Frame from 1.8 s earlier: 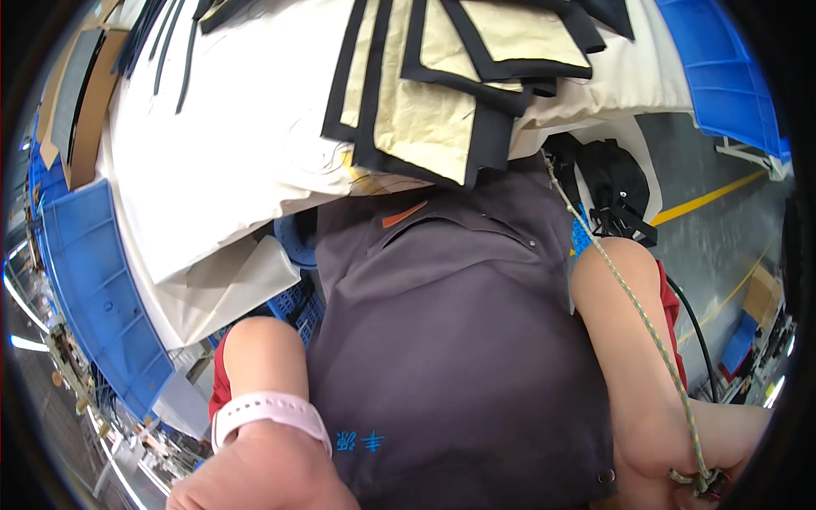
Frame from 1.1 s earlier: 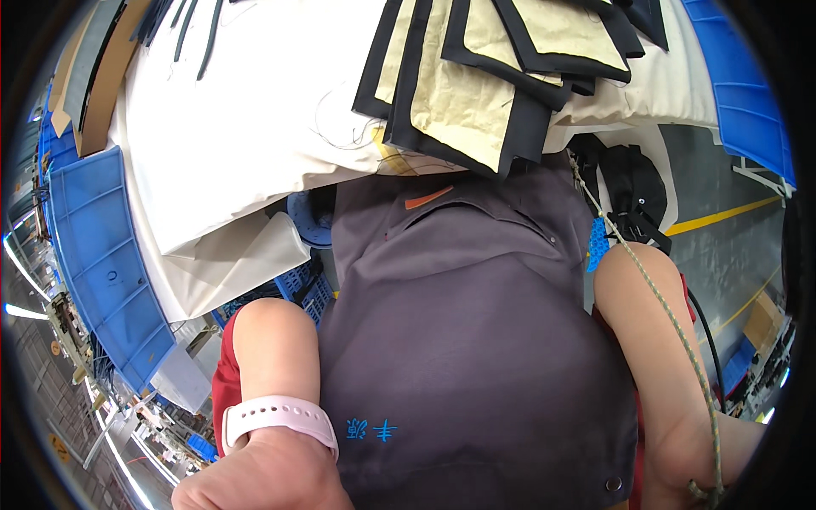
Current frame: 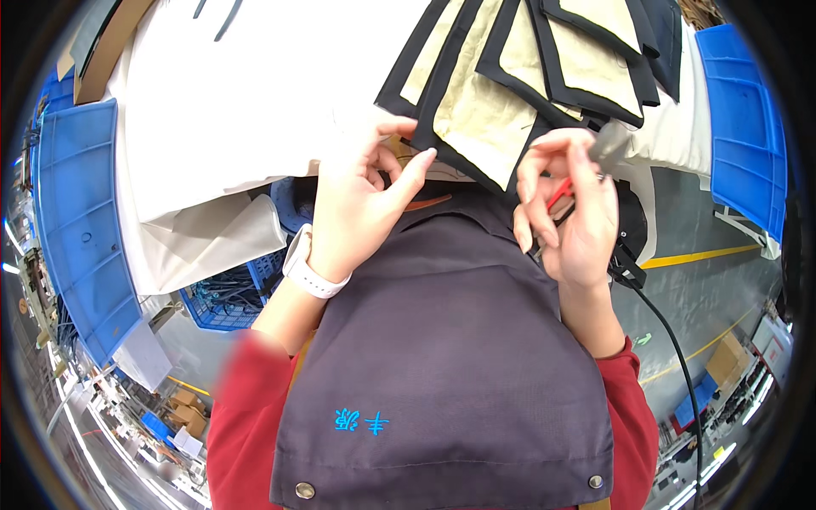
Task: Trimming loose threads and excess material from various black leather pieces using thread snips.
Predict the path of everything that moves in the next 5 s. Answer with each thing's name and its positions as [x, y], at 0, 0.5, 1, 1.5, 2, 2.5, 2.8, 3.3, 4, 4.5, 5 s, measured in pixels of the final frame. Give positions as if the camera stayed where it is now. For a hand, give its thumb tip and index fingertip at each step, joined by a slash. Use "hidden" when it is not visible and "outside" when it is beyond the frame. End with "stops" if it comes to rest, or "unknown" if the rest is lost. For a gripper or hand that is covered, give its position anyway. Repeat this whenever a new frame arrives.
red and black thread snips: [584, 172] [522, 231] [550, 134] [504, 141] [487, 134] [444, 131] [440, 130] [475, 124] [465, 144] [542, 168] [502, 172]
black leather piece with cream backing: [425, 61] [425, 61] [436, 71] [439, 79] [429, 82] [429, 82] [429, 82] [429, 82] [429, 82] [429, 82] [423, 103]
black leather piece with cream backing: [482, 112] [502, 114] [488, 71] [483, 37] [477, 54] [481, 62] [479, 64] [484, 58] [489, 59] [492, 85] [492, 85]
black leather piece with cream backing: [520, 57] [520, 57] [527, 47] stops
left hand: [424, 163]/[412, 132] [467, 157]/[448, 142] [398, 76]/[393, 63] [408, 117]/[407, 101] [413, 141]/[417, 160] [411, 151]/[420, 152] [409, 144]/[421, 143] [295, 209]/[296, 207] [424, 158]/[425, 141] [484, 182]/[480, 178] [455, 125]/[479, 177]
right hand: [586, 141]/[536, 143] [462, 231]/[466, 205] [504, 129]/[532, 102] [505, 135]/[522, 88] [459, 146]/[470, 112] [452, 145]/[456, 127] [452, 145]/[455, 127] [450, 137]/[465, 107] [458, 150]/[449, 131] [519, 173]/[532, 140] [490, 178]/[512, 165]

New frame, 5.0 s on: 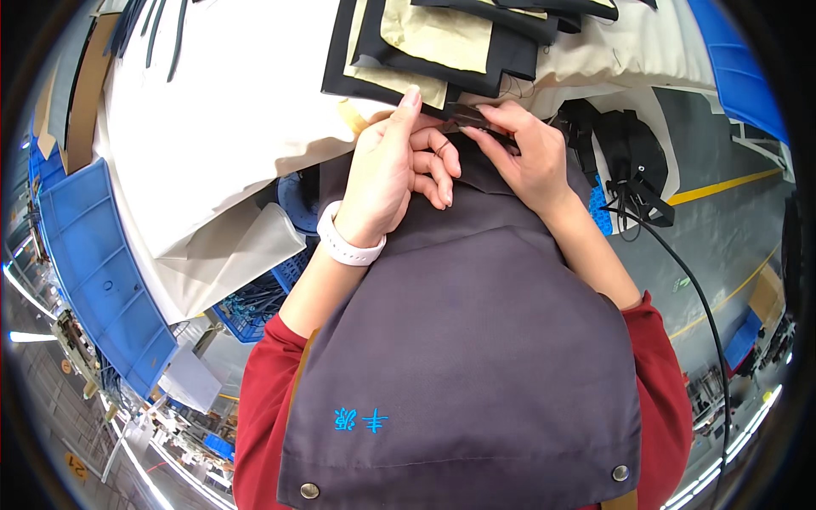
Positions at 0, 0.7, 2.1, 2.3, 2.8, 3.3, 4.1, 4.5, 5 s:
red and black thread snips: [479, 122] [471, 124] [461, 115] [469, 116] [473, 114] [469, 114] [447, 118] [478, 108] [469, 105]
loose black threads: [442, 147] [429, 138] [414, 127] [413, 127] [414, 129] [414, 129] [413, 120] stops
left hand: [406, 86]/[455, 134] [394, 96]/[463, 104] [388, 99]/[443, 73] [384, 96]/[441, 73] [387, 97]/[442, 74] [384, 95]/[442, 76] [380, 97]/[435, 68] [379, 95]/[429, 69] [383, 94]/[425, 84]
right hand: [469, 133]/[488, 113] [452, 133]/[481, 109] [448, 129]/[473, 108] [462, 129]/[474, 107] [465, 127]/[480, 106] [462, 123]/[474, 103] [437, 139]/[467, 108] [469, 119]/[482, 92] [467, 115]/[470, 90]

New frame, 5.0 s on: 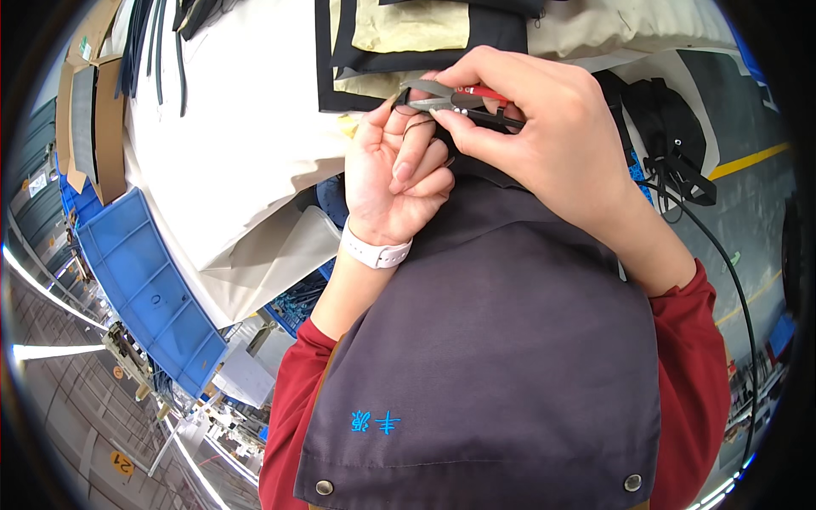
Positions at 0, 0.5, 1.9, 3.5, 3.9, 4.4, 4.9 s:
red and black thread snips: [462, 101] [441, 114] [528, 129] [551, 168] [538, 107] [504, 100] [508, 61]
black leather piece with cream backing: [354, 80] [355, 81] [313, 82] stops
loose black threads: [418, 122] [416, 120] hidden [485, 142] [473, 121] [475, 127] [449, 118]
left hand: [382, 100]/[416, 85] [381, 101]/[426, 61] [439, 136]/[469, 155] [459, 122]/[486, 89] [466, 151]/[473, 132] [474, 157]/[480, 141] [397, 105]/[392, 97]
right hand: [462, 111]/[458, 85] [450, 145]/[454, 107] [511, 141]/[517, 110] [506, 174]/[502, 150] [530, 119]/[539, 89] [513, 114]/[519, 91] [495, 62]/[494, 38]

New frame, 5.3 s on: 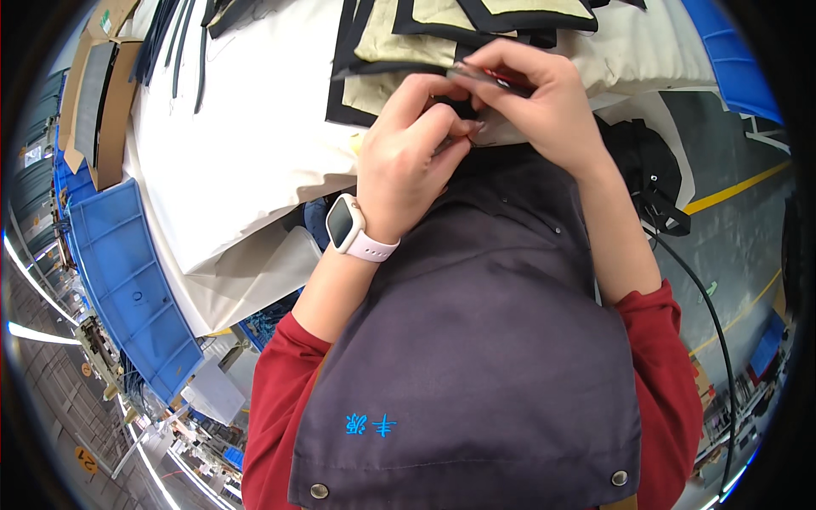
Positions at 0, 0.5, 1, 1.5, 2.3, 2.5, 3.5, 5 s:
red and black thread snips: [495, 80] [539, 116] [504, 98] [547, 85] [499, 177] [496, 175] [517, 106] [466, 100]
black leather piece with cream backing: [405, 46] [373, 62] stops
black leather piece with cream backing: [440, 15] [440, 15] [440, 15] [440, 15] [419, 25] [420, 25] [384, 33] [384, 33]
loose black threads: [435, 138] [409, 127] [394, 110] [428, 89] [435, 96] [449, 106] [455, 125] [386, 124]
left hand: [462, 129]/[456, 128] [416, 103]/[409, 96] [435, 104]/[411, 83] [447, 76]/[439, 89] [480, 91]/[472, 101] [488, 101]/[481, 103] [477, 115]/[473, 113] [428, 113]/[420, 116]
right hand: [472, 76]/[473, 73] [518, 120]/[524, 88] [481, 102]/[499, 79] [510, 76]/[530, 60] [481, 176]/[476, 159] [481, 171]/[476, 159] [516, 114]/[526, 98] [485, 121]/[489, 97]

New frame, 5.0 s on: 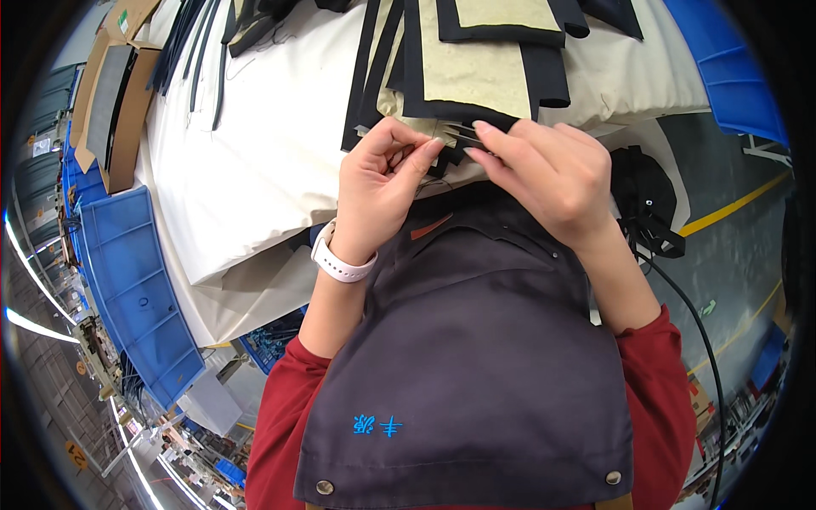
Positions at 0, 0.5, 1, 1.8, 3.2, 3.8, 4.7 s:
red and black thread snips: [472, 136] [457, 129] [605, 132] [441, 204] [435, 168] [430, 177] [456, 185]
black leather piece with cream backing: [478, 76] [478, 76] [478, 76] [412, 103] [400, 103] [401, 102] [383, 79]
loose black threads: [398, 156] [397, 158] [356, 184] [405, 212] [396, 210] [395, 208] [405, 252]
left hand: [437, 146]/[429, 149] [436, 148]/[428, 151] [318, 120]/[336, 138] [398, 136]/[401, 179] [376, 120]/[372, 186] [377, 121]/[373, 186] [412, 188]/[422, 227]
right hand: [488, 155]/[493, 135] [478, 142]/[477, 127] [559, 126]/[574, 110] [450, 185]/[436, 167] [435, 186]/[440, 159] [421, 188]/[436, 159] [463, 191]/[466, 174]

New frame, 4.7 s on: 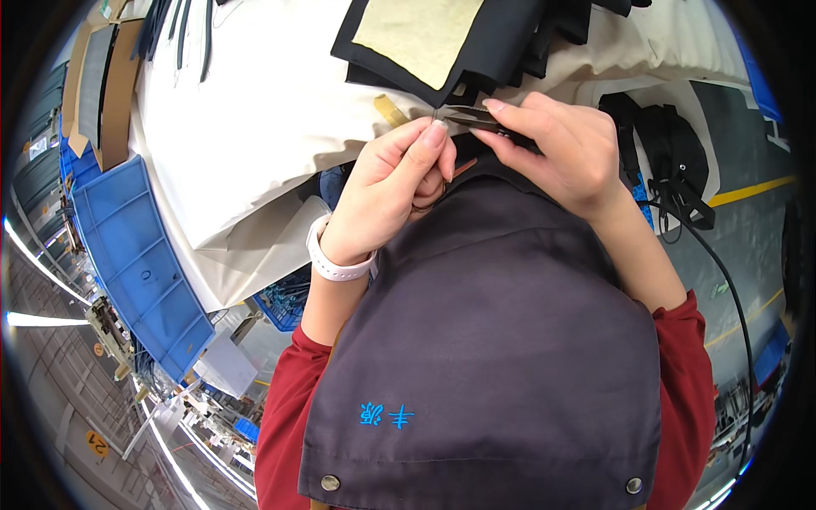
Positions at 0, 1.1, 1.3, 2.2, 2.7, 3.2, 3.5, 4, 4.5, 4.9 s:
red and black thread snips: [487, 122] [588, 100] [661, 84] [606, 44] [536, 37] [545, 22] [541, 27] [492, 42] [511, 34] [588, 40]
loose black threads: [426, 201] [350, 173] [376, 153] hidden hidden hidden hidden hidden hidden [433, 37]
left hand: [434, 125]/[446, 171] [315, 110]/[348, 128] [338, 82]/[375, 93] [489, 32]/outside [465, 12]/outside [461, 6]/outside [464, 9]/outside [453, 8]/[461, 2] [459, 7]/outside [491, 27]/[469, 8]
right hand: [495, 130]/[500, 109] [540, 109]/[565, 73] [620, 31]/[647, 62] [586, 45]/[612, 30] [517, 52]/[545, 28] [536, 34]/[562, 6] [540, 39]/[557, 12] [485, 69]/[513, 38] [502, 54]/[534, 27] [571, 47]/[597, 13]

